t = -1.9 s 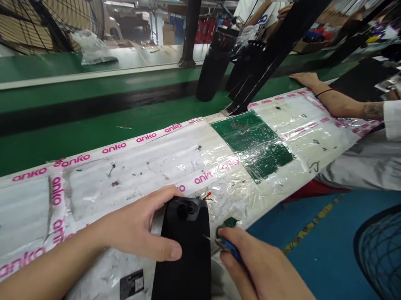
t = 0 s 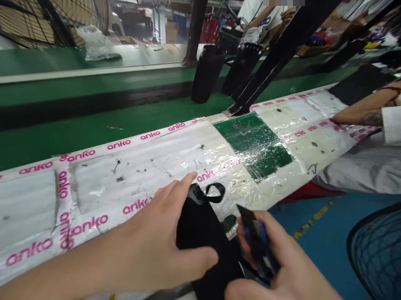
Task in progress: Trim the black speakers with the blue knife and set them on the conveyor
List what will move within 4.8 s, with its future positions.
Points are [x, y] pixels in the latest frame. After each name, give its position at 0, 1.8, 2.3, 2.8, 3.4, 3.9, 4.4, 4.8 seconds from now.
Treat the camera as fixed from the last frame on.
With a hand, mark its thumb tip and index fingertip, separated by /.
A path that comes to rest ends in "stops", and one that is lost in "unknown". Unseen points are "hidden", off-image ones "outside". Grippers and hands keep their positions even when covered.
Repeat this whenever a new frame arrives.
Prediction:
blue utility knife: [258, 242] hidden hidden hidden [234, 232] [234, 229] [235, 227] [235, 226]
black speaker with strap: [206, 243] [5, 103] [5, 103] [5, 103] [5, 103] [5, 103] hidden hidden
black speaker with strap: [207, 75] [202, 73] [203, 155] [201, 241] [203, 235] [212, 239] [208, 244] [207, 235]
left hand: [205, 240]/[192, 170] [206, 59]/[201, 51] [212, 131]/[179, 96] [226, 268]/[212, 206] [224, 264]/[213, 207] [218, 249]/[214, 220] [215, 242]/[213, 216] [208, 241]/[214, 213]

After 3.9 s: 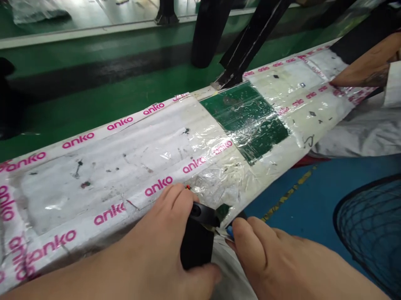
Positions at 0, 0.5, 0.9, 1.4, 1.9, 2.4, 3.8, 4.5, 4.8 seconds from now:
blue utility knife: [223, 229] [224, 227] [224, 225] [224, 223] [221, 218] [235, 206] [238, 235] [257, 216] [269, 244]
black speaker with strap: [198, 244] [191, 256] [190, 245] [190, 239] [190, 238] [187, 261] [200, 257] [202, 255] [186, 260]
left hand: [205, 257]/[199, 224] [199, 255]/[197, 221] [192, 252]/[198, 216] [192, 253]/[196, 221] [198, 255]/[198, 222] [200, 255]/[197, 217] outside/[203, 223] [216, 283]/[201, 227] [200, 256]/[179, 226]

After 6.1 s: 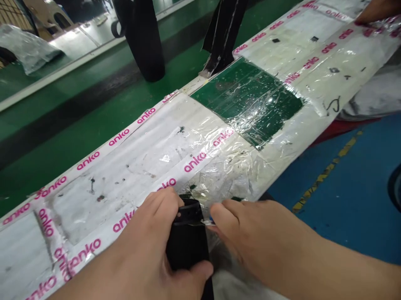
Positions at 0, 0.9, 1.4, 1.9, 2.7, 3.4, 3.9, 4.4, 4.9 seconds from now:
blue utility knife: [212, 223] [218, 216] [215, 214] [211, 210] [221, 192] [208, 211] [208, 210] [204, 200] [220, 203]
black speaker with strap: [189, 248] [182, 250] [181, 241] [181, 238] [188, 267] [182, 258] [181, 254] [182, 249] [187, 261]
left hand: [195, 252]/[183, 231] [196, 275]/[183, 221] [193, 278]/[180, 218] [195, 283]/[183, 221] [198, 274]/[182, 216] [205, 290]/[176, 218] [205, 291]/[174, 221] [206, 278]/[174, 221] [210, 274]/[173, 224]
right hand: [220, 222]/[217, 230] [222, 213]/[215, 208] [222, 211]/[212, 208] [221, 208]/[210, 207] [225, 194]/[235, 200] [219, 208]/[207, 202] [218, 208]/[211, 210] [207, 204]/[211, 209] [217, 207]/[226, 211]

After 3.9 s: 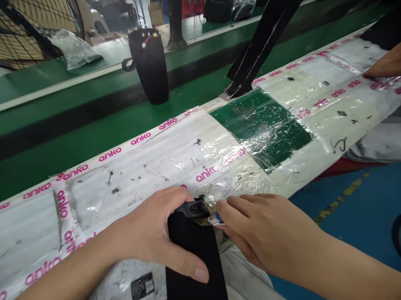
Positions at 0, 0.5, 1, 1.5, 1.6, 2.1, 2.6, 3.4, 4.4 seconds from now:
blue utility knife: [217, 218] [214, 208] [234, 212] [222, 221] [221, 221] [223, 221] [220, 222] [271, 198] [267, 231]
black speaker with strap: [194, 251] [195, 246] [198, 259] [197, 252] [197, 251] [197, 250] [196, 249] [194, 246] [224, 253]
left hand: [216, 286]/[187, 222] [218, 274]/[187, 221] [220, 274]/[186, 223] [222, 275]/[188, 224] [221, 276]/[188, 225] [219, 278]/[188, 224] [217, 274]/[188, 222] [213, 269]/[187, 225] [215, 239]/[188, 215]
right hand: [227, 218]/[220, 218] [217, 212]/[221, 218] [233, 214]/[238, 220] [234, 221]/[229, 228] [234, 221]/[229, 229] [237, 223]/[231, 233] [251, 227]/[235, 232] [260, 202]/[258, 212] [251, 232]/[247, 222]

